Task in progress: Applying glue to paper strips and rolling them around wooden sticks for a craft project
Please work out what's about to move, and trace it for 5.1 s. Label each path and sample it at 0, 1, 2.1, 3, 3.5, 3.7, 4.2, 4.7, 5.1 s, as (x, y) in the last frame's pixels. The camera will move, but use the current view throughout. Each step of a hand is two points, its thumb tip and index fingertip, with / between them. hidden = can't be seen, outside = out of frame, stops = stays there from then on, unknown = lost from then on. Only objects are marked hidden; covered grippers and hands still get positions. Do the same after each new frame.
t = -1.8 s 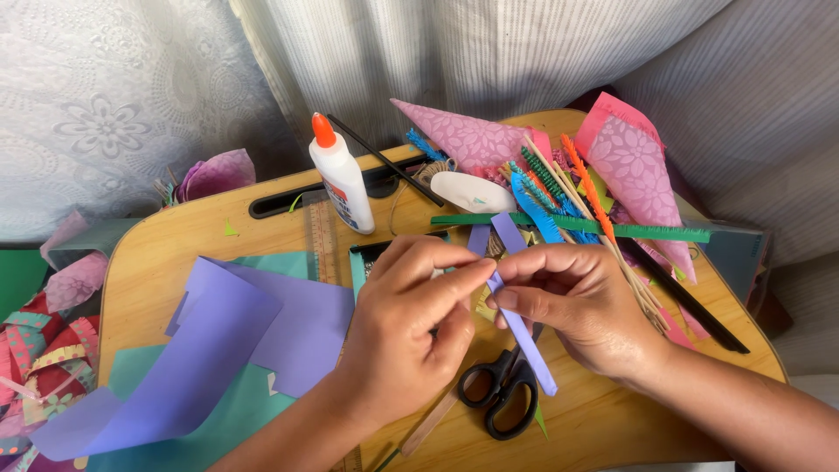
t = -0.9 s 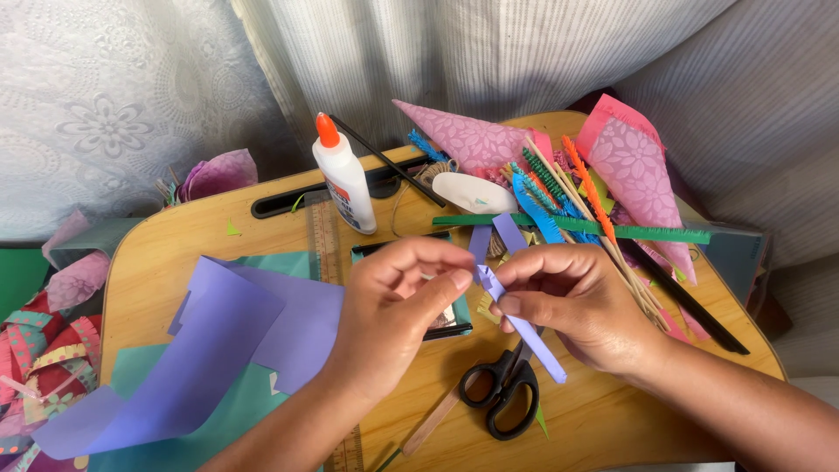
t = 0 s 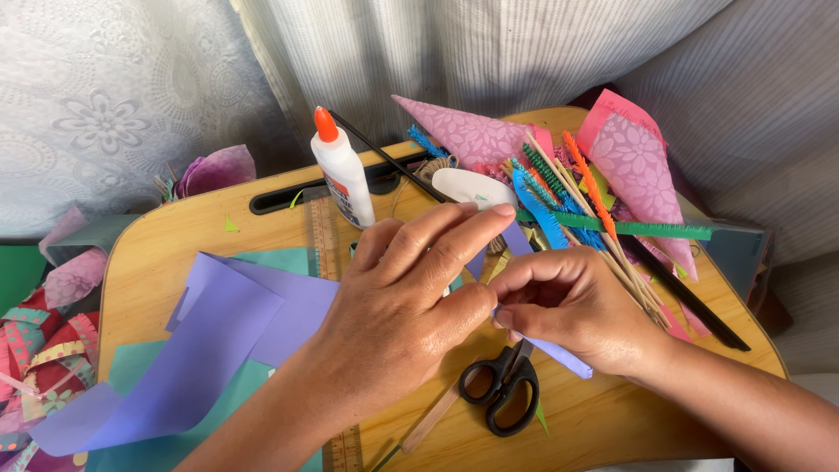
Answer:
narrow folded purple paper strip: (548, 347) (522, 321) (501, 321) (486, 325) (485, 327) (487, 327) (507, 318) (491, 326) (487, 328)
left hand: (492, 282)/(471, 300) (484, 285)/(484, 276) (479, 283)/(479, 284) (481, 285)/(471, 294) (482, 285)/(474, 295) (485, 285)/(478, 296) (487, 283)/(492, 274) (486, 285)/(485, 298) (479, 290)/(477, 303)
right hand: (495, 321)/(487, 308) (509, 298)/(494, 277) (493, 306)/(485, 283) (482, 310)/(480, 278) (488, 308)/(486, 284) (487, 307)/(483, 281) (509, 296)/(513, 257) (488, 309)/(489, 277) (486, 307)/(488, 286)

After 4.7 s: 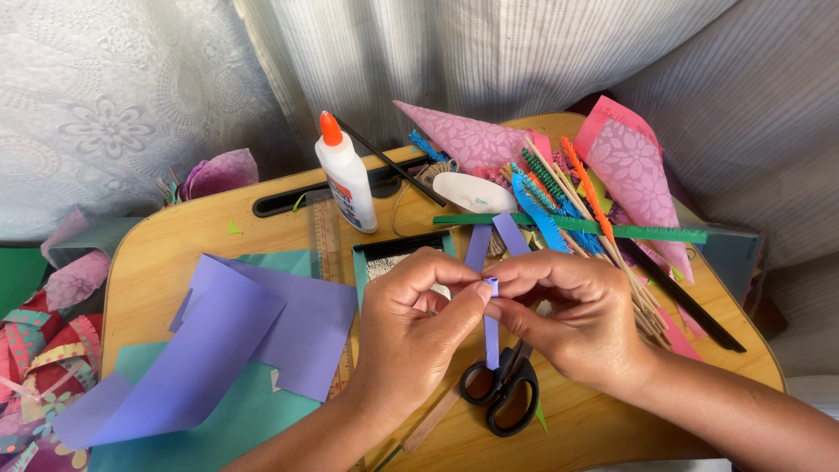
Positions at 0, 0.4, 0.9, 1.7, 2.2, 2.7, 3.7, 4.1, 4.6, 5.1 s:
narrow folded purple paper strip: (492, 325) (488, 328) (490, 339) (516, 308) (500, 282) (511, 274) (503, 277) (525, 261) (521, 250) (525, 252)
left hand: (487, 285)/(485, 297) (480, 290)/(478, 303) (488, 292)/(486, 305) (530, 334)/(509, 288) (492, 302)/(509, 250) (494, 301)/(518, 246) (483, 299)/(494, 240) (481, 307)/(518, 262) (476, 300)/(505, 252) (477, 302)/(509, 258)
right hand: (488, 309)/(490, 277) (486, 307)/(488, 287) (503, 352)/(495, 292) (528, 276)/(534, 245) (527, 275)/(537, 247) (539, 264)/(537, 245) (532, 274)/(518, 263) (531, 275)/(515, 263) (524, 278)/(518, 260) (523, 264)/(514, 261)

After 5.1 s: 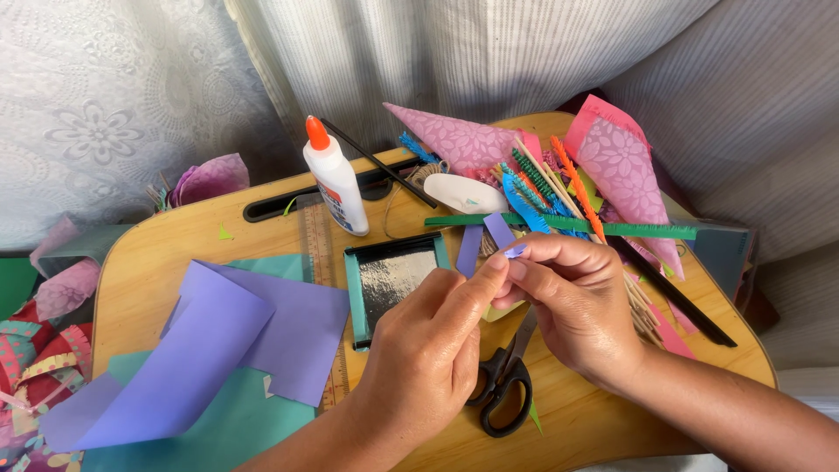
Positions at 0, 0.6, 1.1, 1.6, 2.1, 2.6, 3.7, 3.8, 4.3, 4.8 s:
narrow folded purple paper strip: (513, 253) (510, 258) (483, 288) (483, 287) (468, 278) (477, 279) (477, 276) (483, 276) (481, 278) (505, 312)
left hand: (467, 305)/(496, 260) (464, 309)/(496, 261) (476, 304)/(482, 275) (481, 305)/(476, 265) (466, 296)/(476, 257) (469, 299)/(474, 254) (459, 296)/(486, 253) (461, 300)/(491, 256) (468, 300)/(470, 262) (465, 282)/(467, 254)
right hand: (512, 265)/(503, 263) (513, 269)/(504, 257) (514, 267)/(507, 254) (524, 266)/(505, 255) (500, 264)/(489, 242) (505, 282)/(496, 250) (507, 280)/(495, 254) (503, 277)/(497, 251) (508, 265)/(495, 255) (497, 279)/(485, 259)

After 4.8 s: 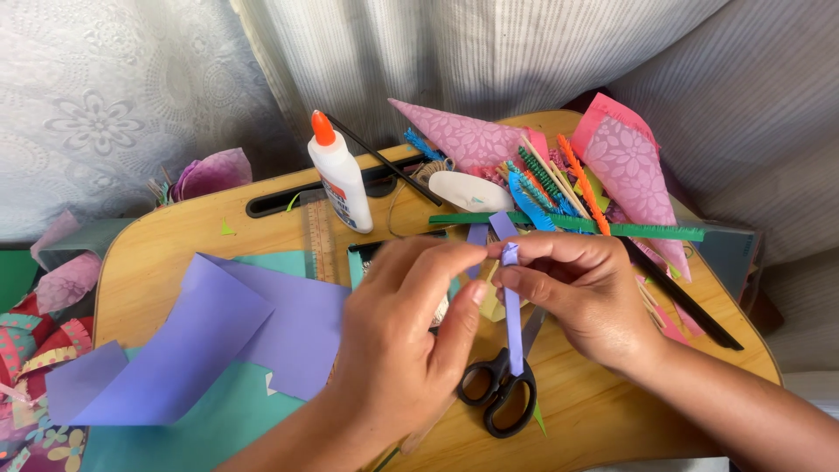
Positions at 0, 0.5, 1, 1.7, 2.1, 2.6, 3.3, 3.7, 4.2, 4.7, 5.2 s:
narrow folded purple paper strip: (513, 312) (510, 345) (535, 332) (534, 331) (492, 291) (484, 284) (486, 280) (497, 293) (485, 280) (513, 326) (520, 323)
left hand: (475, 282)/(478, 253) (469, 264)/(472, 287) (499, 279)/(477, 295) (484, 275)/(464, 296) (471, 268)/(457, 295) (470, 290)/(462, 243) (485, 286)/(484, 277) (488, 299)/(479, 295) (478, 294)/(482, 290) (480, 284)/(482, 281) (480, 286)/(484, 282)
right hand: (505, 278)/(493, 258) (487, 310)/(468, 287) (497, 302)/(473, 275) (494, 304)/(475, 284) (487, 304)/(467, 292) (488, 306)/(472, 290) (497, 296)/(478, 281) (487, 308)/(483, 289) (493, 288)/(488, 297) (489, 300)/(490, 319) (492, 295)/(484, 309)

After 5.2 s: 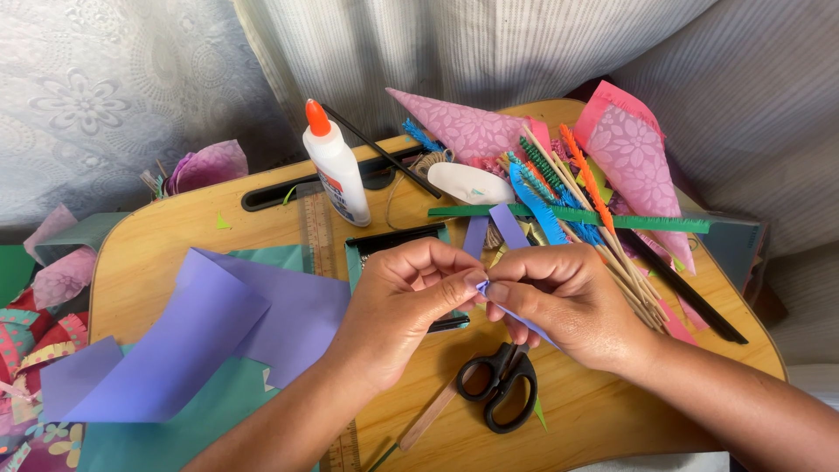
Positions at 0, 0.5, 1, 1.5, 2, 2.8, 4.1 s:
left hand: (480, 281)/(484, 277) (485, 279)/(486, 279) (478, 274)/(475, 280) (476, 275)/(476, 278) (475, 270)/(465, 289) (471, 270)/(467, 278) (483, 280)/(490, 269)
right hand: (492, 290)/(484, 304) (485, 286)/(485, 306) (486, 282)/(477, 300) (503, 297)/(471, 290) (498, 296)/(467, 292) (498, 287)/(468, 293) (498, 269)/(484, 286)

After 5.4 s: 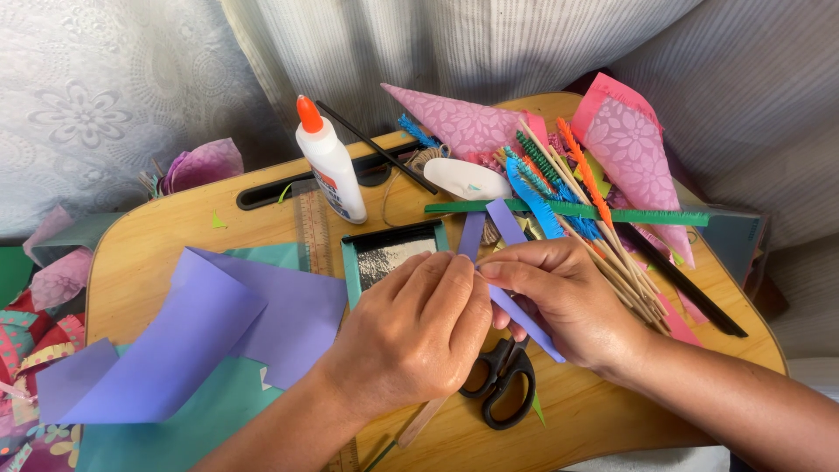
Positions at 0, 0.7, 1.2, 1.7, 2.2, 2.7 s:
narrow folded purple paper strip: (522, 319) (527, 308) (541, 295) (530, 301) (528, 291) (524, 287)
left hand: (488, 293)/(471, 282) (495, 305)/(479, 268) (492, 272)/(491, 263) (564, 368)/(546, 381) (539, 335)/(541, 337) (526, 327)/(519, 347)
right hand: (486, 267)/(470, 279) (497, 252)/(489, 274) (507, 241)/(496, 260) (509, 250)/(494, 260) (524, 241)/(507, 250) (532, 223)/(521, 233)

